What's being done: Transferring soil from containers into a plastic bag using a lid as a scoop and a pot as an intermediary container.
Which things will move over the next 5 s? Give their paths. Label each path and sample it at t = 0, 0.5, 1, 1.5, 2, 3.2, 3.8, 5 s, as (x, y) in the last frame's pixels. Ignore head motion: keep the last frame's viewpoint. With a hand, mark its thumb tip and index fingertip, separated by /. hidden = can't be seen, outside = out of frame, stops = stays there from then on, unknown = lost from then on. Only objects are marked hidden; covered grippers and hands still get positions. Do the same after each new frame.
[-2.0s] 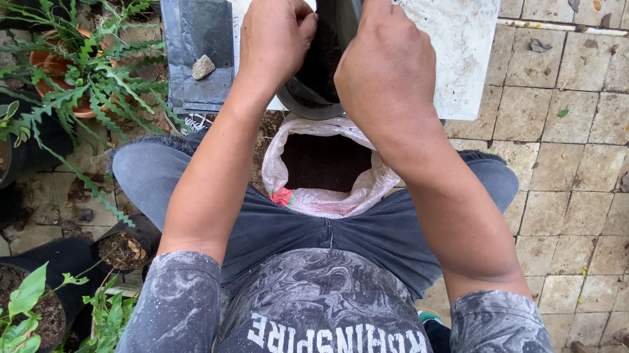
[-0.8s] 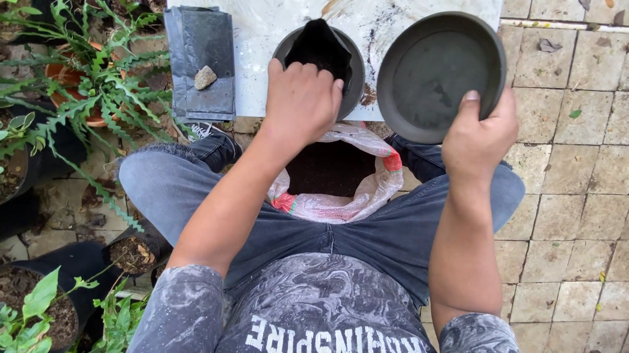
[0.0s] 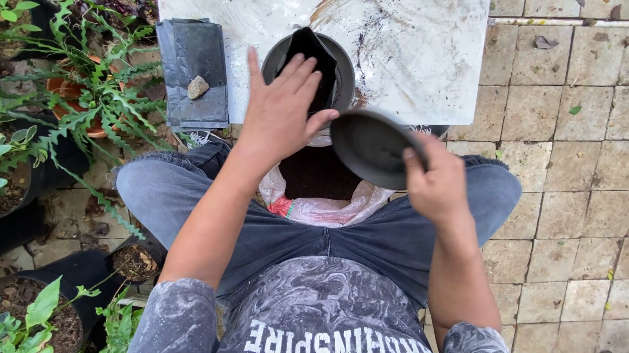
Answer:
round dark gray plastic lid: (377, 149) (340, 158) (316, 164) (299, 168) (317, 174) (345, 180) (347, 179) (349, 175)
left hand: (339, 111)/(318, 73) (304, 142)/(298, 135) (287, 149)/(281, 144) (288, 150)/(285, 145) (284, 150)/(282, 144) (286, 148)/(282, 143) stops
right hand: (410, 152)/(408, 133) (324, 153)/(323, 155) (330, 151)/(333, 147) (313, 174)/(309, 169) (328, 150)/(334, 142) (362, 164)/(364, 156) (368, 163)/(369, 157) (367, 160)/(371, 149)

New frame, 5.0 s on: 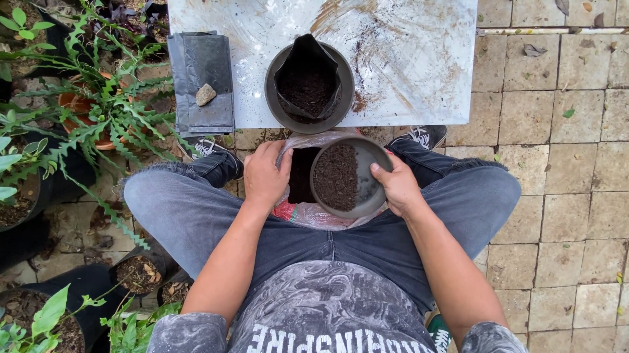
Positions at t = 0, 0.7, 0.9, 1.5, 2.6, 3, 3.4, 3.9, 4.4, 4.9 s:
round dark gray plastic lid: (352, 177) (375, 81) (366, 61) (348, 58) (326, 41) (321, 37) (315, 26) (397, 39) (392, 72) (392, 72)
left hand: (292, 150)/(286, 143) (286, 67)/(281, 56) (295, 58)/(284, 43) (293, 44)/(285, 65) (289, 49)/(285, 52) (282, 52)/(283, 41) (287, 53)/(280, 43) (275, 70)/(266, 70) (281, 93)/(277, 115) (275, 89)/(275, 111)
right hand: (368, 162)/(372, 152) (410, 83)/(410, 75) (403, 64)/(401, 53) (383, 52)/(376, 48) (356, 57)/(355, 42) (346, 54)/(348, 34) (342, 51)/(340, 23) (434, 29)/(438, 12) (369, 81)/(349, 63) (307, 97)/(291, 76)

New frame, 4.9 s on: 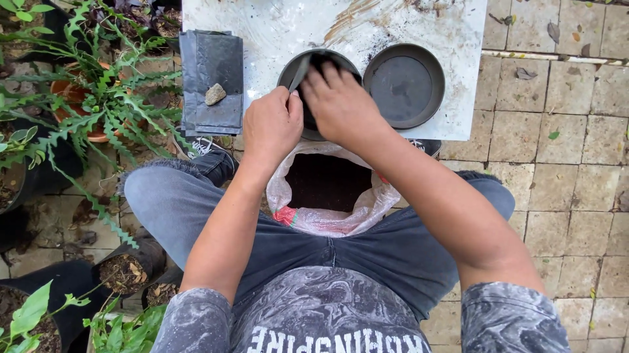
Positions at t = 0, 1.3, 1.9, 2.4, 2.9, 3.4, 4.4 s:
left hand: (291, 93)/(288, 115) (295, 93)/(289, 119) (296, 89)/(281, 115) (282, 107)/(308, 88) (305, 90)/(283, 87) (309, 94)/(290, 120) (304, 86)/(283, 116)
right hand: (319, 103)/(304, 81) (312, 101)/(302, 107) (316, 82)/(314, 80) (339, 126)/(335, 110) (326, 142)/(315, 98) (331, 94)/(335, 70) (337, 74)/(353, 69)

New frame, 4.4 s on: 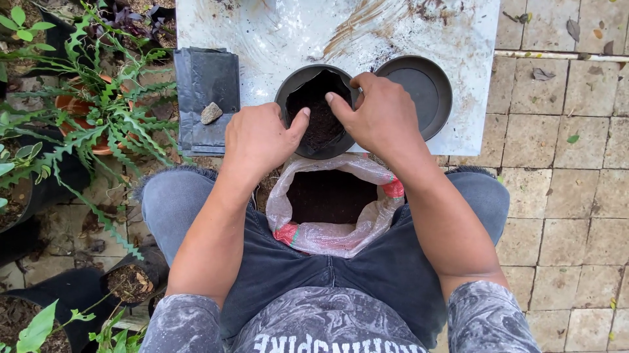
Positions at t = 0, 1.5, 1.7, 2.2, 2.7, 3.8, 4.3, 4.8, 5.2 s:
left hand: (300, 108)/(279, 138) (276, 114)/(271, 129) (278, 114)/(271, 131) (281, 116)/(273, 134) (292, 131)/(279, 146) (300, 121)/(286, 146) (300, 125)/(288, 153) (305, 121)/(300, 149) (304, 121)/(298, 150)
right hand: (334, 95)/(353, 86) (305, 130)/(286, 112) (305, 133)/(285, 108) (319, 127)/(302, 102) (309, 109)/(316, 114) (347, 93)/(356, 89) (341, 95)/(354, 84) (348, 91)/(349, 89) (342, 95)/(347, 90)

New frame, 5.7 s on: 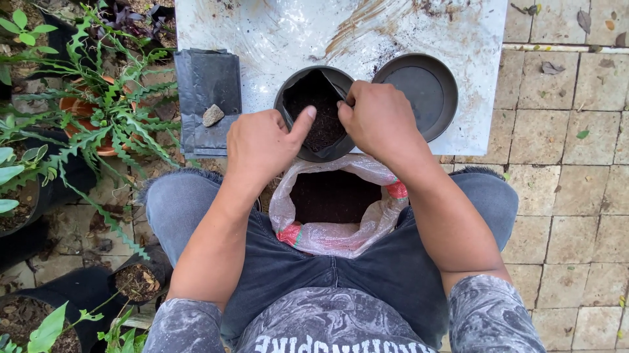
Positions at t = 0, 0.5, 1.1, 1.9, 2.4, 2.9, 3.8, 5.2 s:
round dark gray plastic lid: (415, 97) (415, 97) (415, 97) (415, 97) (415, 97) (415, 97) (415, 97) (428, 149)
left hand: (304, 109)/(283, 148) (302, 115)/(285, 148) (291, 120)/(280, 148) (278, 130)/(269, 129) (282, 128)/(278, 120) (304, 108)/(290, 84) (288, 103)/(306, 82) (298, 177)/(279, 172)
right hand: (341, 103)/(353, 101) (339, 95)/(353, 84) (349, 100)/(355, 103) (327, 124)/(341, 76) (352, 104)/(359, 96) (355, 89)/(360, 95) (325, 108)/(324, 98) (458, 151)/(474, 145)

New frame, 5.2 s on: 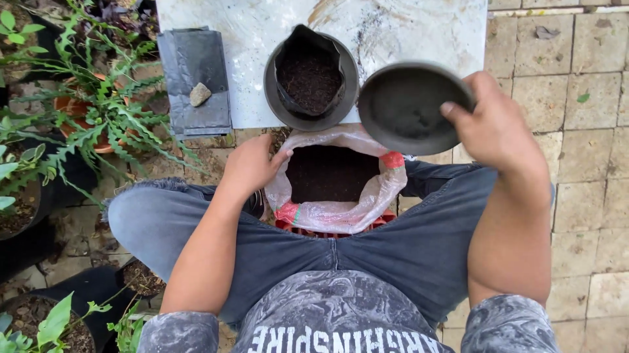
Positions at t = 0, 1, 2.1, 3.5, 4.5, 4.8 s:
round dark gray plastic lid: (417, 108) (304, 163) (309, 160) hidden (321, 154) (301, 178)
right hand: (447, 105)/(463, 98) (320, 166)/(319, 161) (329, 168)/(320, 157) (343, 145)/(341, 146) (335, 160)/(334, 153) (316, 185)/(308, 176)

